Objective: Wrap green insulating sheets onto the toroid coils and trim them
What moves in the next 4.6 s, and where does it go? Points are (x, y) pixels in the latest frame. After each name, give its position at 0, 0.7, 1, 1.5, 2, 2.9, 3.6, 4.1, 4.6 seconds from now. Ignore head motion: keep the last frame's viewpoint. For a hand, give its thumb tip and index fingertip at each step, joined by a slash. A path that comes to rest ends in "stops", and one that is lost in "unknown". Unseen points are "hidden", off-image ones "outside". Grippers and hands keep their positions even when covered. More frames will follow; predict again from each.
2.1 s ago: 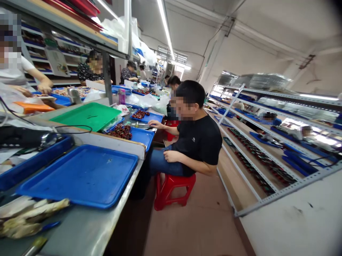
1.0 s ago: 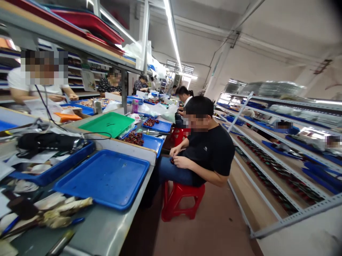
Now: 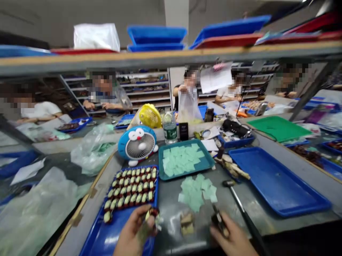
red toroid coil with cream centre: (153, 216) (190, 218) (193, 218) (194, 219) (194, 220) (194, 220) (194, 218) stops
pliers with wide dark jaws: (220, 222) (208, 209) (224, 214) (216, 212) (203, 218) (225, 213) (247, 211) (261, 252) outside
small mallet with black handle: (243, 212) (243, 212) (243, 212) (243, 212) (243, 212) (243, 212) (244, 210) outside outside
left hand: (153, 218)/(152, 210) (191, 223)/(190, 210) (195, 226)/(193, 211) (196, 231)/(191, 209) (197, 227)/(195, 215) (198, 233)/(192, 210) (198, 225)/(197, 214) (199, 230)/(194, 211) (198, 223)/(197, 215)
right hand: (209, 225)/(210, 223) (207, 219)/(201, 206) (217, 223)/(215, 216) (209, 217)/(207, 216) (202, 222)/(202, 223) (217, 217)/(215, 214) (242, 216)/(247, 214) outside outside

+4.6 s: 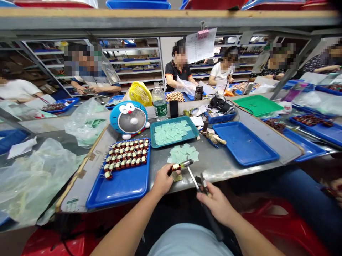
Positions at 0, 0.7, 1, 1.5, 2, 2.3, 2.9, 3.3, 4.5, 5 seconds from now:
red toroid coil with cream centre: (176, 168) (175, 167) (176, 167) (176, 167) (176, 168) (174, 167) (170, 161) (170, 160) (182, 145) (178, 148)
pliers with wide dark jaws: (203, 186) (213, 183) (214, 189) (206, 189) (207, 182) (203, 189) (199, 195) (209, 184) (193, 155) (187, 162)
small mallet with black handle: (201, 196) (211, 193) (210, 197) (201, 184) (203, 178) (201, 176) (203, 178) (207, 170) (221, 168) (221, 168)
left hand: (179, 171)/(179, 167) (178, 174)/(178, 165) (179, 175)/(179, 167) (179, 171)/(180, 167) (179, 172)/(180, 168) (177, 170)/(176, 166) (168, 164)/(168, 163) (167, 162)/(169, 161) (180, 142)/(180, 143) (176, 156)/(181, 140)
right hand: (201, 189)/(202, 190) (207, 188)/(207, 187) (207, 196)/(207, 195) (204, 194)/(205, 196) (203, 188)/(206, 190) (205, 191)/(201, 191) (204, 190)/(195, 191) (210, 185)/(209, 190) (184, 148)/(182, 148) (181, 155)/(180, 156)

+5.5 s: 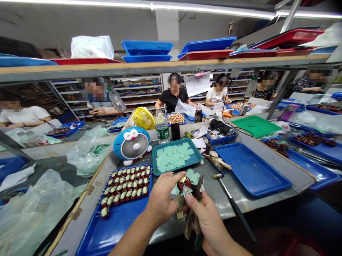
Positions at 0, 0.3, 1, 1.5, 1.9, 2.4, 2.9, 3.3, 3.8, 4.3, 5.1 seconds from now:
red toroid coil with cream centre: (184, 184) (185, 183) (183, 184) (183, 183) (184, 185) (182, 201) (183, 204) stops
pliers with wide dark jaws: (194, 203) (194, 201) (199, 194) (199, 194) (196, 193) (212, 202) (201, 198) (205, 196) (190, 204) (191, 203) (202, 197)
left hand: (184, 194)/(185, 175) (185, 193)/(186, 175) (180, 195)/(182, 172) (180, 195)/(181, 171) (184, 197)/(183, 175) (182, 204)/(182, 199) (185, 212)/(181, 196) (184, 213)/(180, 196) (185, 210)/(183, 201) stops
right hand: (188, 194)/(186, 192) (187, 194)/(186, 190) (184, 197)/(187, 184) (185, 197)/(189, 186) (187, 194)/(187, 183) (202, 202)/(204, 198) (194, 201)/(194, 202) (197, 201)/(197, 201) (192, 206)/(188, 206) (191, 207)/(188, 205) (196, 201)/(198, 204)

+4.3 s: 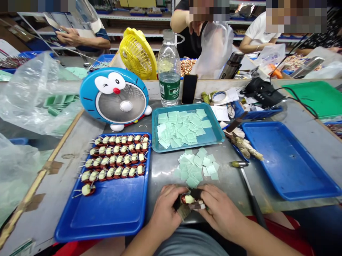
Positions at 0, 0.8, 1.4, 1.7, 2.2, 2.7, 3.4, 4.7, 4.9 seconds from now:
red toroid coil with cream centre: (188, 200) (188, 199) (187, 199) (189, 198) (189, 199) (188, 200) (200, 201) (200, 197) (200, 196)
pliers with wide dark jaws: (200, 200) (217, 195) (196, 200) (201, 195) (229, 199) (219, 199) (214, 199) (265, 198) (270, 223)
small mallet with black handle: (252, 196) (252, 196) (252, 196) (252, 196) (252, 196) (252, 196) (252, 196) (260, 212) (261, 239)
left hand: (191, 205)/(190, 194) (191, 206)/(189, 193) (190, 205)/(192, 195) (192, 206)/(191, 194) (192, 210)/(189, 187) (192, 209)/(189, 191) (203, 210)/(200, 195) (205, 206)/(204, 198) (205, 205)/(205, 198)
right hand: (199, 205)/(196, 201) (208, 200)/(209, 201) (196, 203)/(196, 206) (197, 205)/(199, 199) (218, 202)/(217, 202) (210, 204)/(209, 203) (206, 209)/(200, 194) (255, 201)/(254, 199) (257, 229)/(249, 220)

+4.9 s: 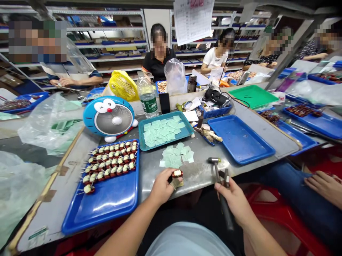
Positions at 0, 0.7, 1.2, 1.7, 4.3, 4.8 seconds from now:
red toroid coil with cream centre: (177, 174) (177, 176) (177, 174) (178, 161) (160, 166) (159, 162)
pliers with wide dark jaws: (226, 179) (208, 203) (218, 176) (200, 174) hidden hidden
small mallet with black handle: (221, 191) (203, 208) (216, 189) (220, 177) hidden hidden
left hand: (181, 178)/(182, 175) (181, 179)/(181, 175) (180, 180)/(179, 168) (180, 157)/(180, 159) (157, 151)/(164, 154) (154, 147)/(163, 155)
right hand: (216, 184)/(216, 184) (205, 204)/(202, 197) (212, 182)/(211, 181) (193, 177)/(191, 172) unknown

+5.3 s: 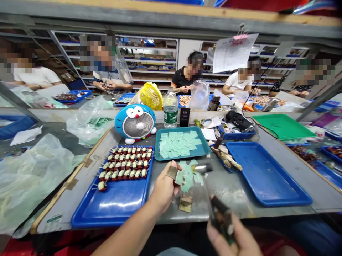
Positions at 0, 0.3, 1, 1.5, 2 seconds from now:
red toroid coil with cream centre: (177, 179) (166, 181) (181, 192) (182, 196) (185, 199)
pliers with wide dark jaws: (223, 217) (235, 193) (193, 190) (198, 192) (208, 196)
small mallet with black handle: (211, 210) (232, 202) (226, 195) stops
left hand: (174, 161)/(180, 170) (169, 170)/(169, 174) (187, 199)/(186, 192) (187, 207)/(186, 193) (188, 207)/(187, 194)
right hand: (217, 218)/(218, 200) (231, 194)/(233, 198) (188, 202)/(187, 192) (194, 203)/(192, 195) (201, 198)/(201, 202)

